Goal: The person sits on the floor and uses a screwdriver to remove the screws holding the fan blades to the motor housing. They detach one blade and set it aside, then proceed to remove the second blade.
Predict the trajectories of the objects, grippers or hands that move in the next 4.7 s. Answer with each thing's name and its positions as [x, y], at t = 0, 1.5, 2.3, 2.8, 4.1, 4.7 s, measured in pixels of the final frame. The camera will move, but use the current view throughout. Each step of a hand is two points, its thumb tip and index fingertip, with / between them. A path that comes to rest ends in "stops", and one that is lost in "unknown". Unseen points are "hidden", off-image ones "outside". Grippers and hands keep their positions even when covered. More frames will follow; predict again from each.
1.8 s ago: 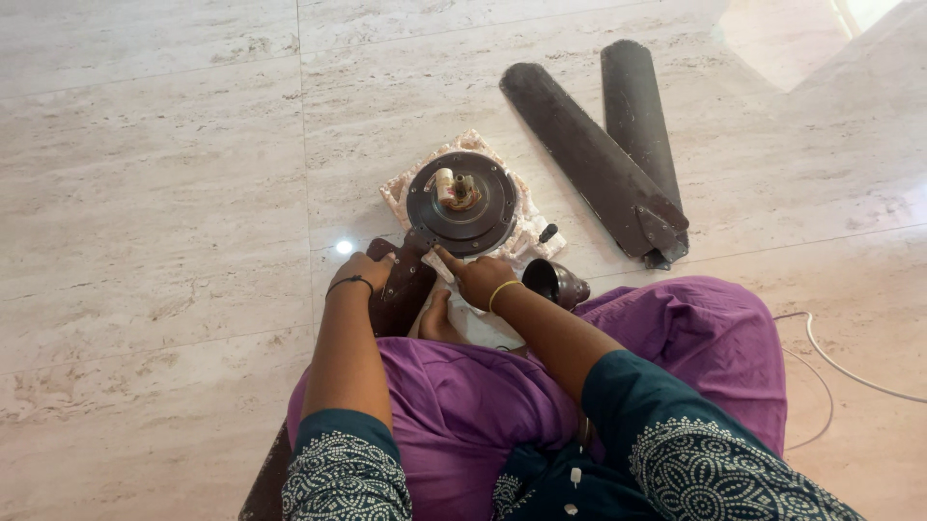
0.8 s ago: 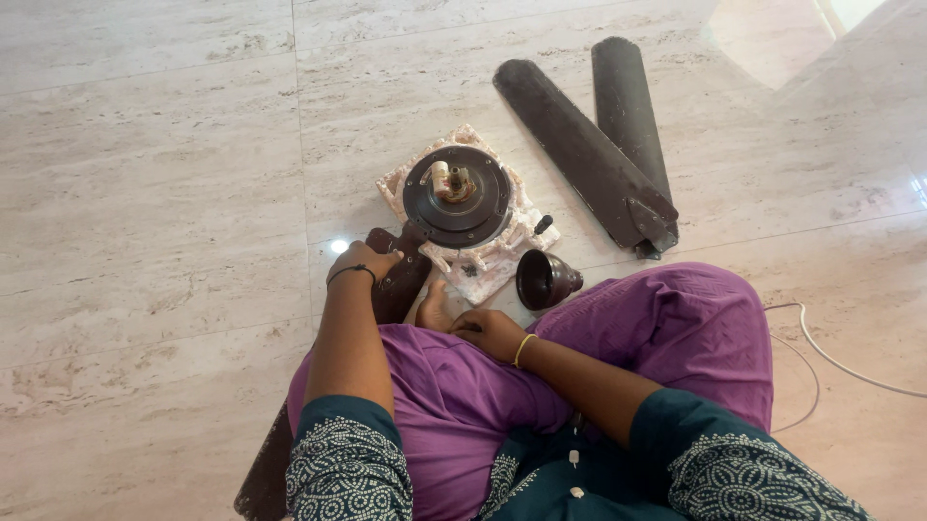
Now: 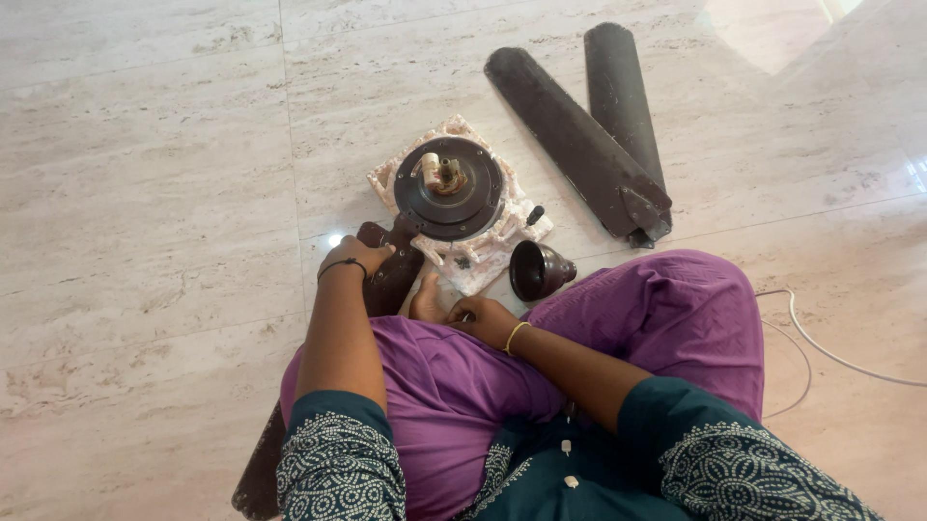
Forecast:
dark brown fan blade: [385, 288] [388, 289] [383, 299] [384, 297] [284, 386] [270, 368]
left hand: [394, 250]/[356, 253] [393, 251]/[357, 257] [381, 244]/[352, 250] [377, 236]/[353, 245] [371, 215]/[358, 240] [391, 216]/[362, 250]

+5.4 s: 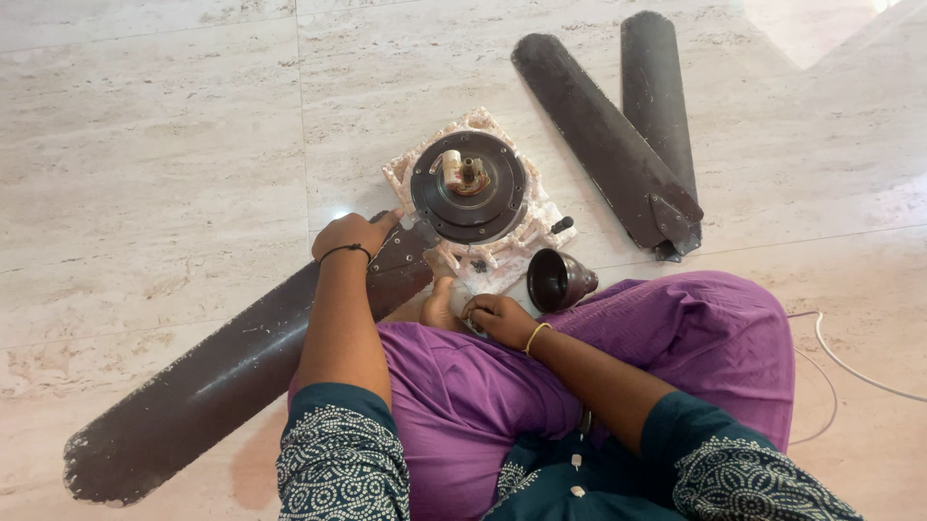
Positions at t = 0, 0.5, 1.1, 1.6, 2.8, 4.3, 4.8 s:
dark brown fan blade: [253, 355] [259, 353] [275, 355] [283, 351] [271, 355] [299, 358] [298, 358]
left hand: [402, 211]/[367, 242] [406, 215]/[371, 243] [388, 206]/[370, 231] [391, 198]/[376, 230] [384, 206]/[368, 227] stops
right hand: [474, 314]/[466, 317] [467, 305]/[468, 310] [471, 311]/[477, 320] [463, 330]/[467, 333] [464, 333]/[472, 334] [479, 323]/[476, 327] [476, 314]/[469, 304]

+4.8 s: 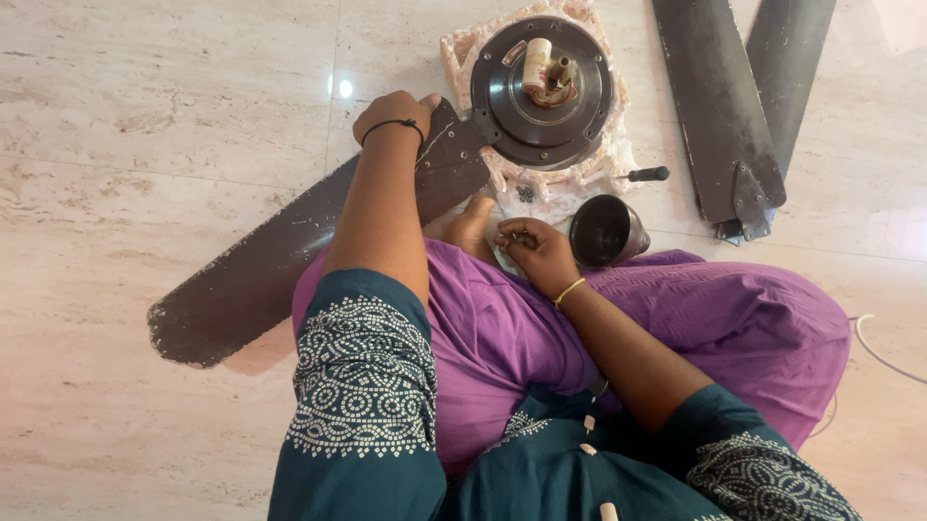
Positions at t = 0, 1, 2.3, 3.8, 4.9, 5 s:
right hand: [506, 243]/[502, 231] [500, 138]/[498, 135] [492, 136]/[495, 122] [494, 143]/[489, 123] [493, 143]/[498, 115] [494, 145]/[497, 120]

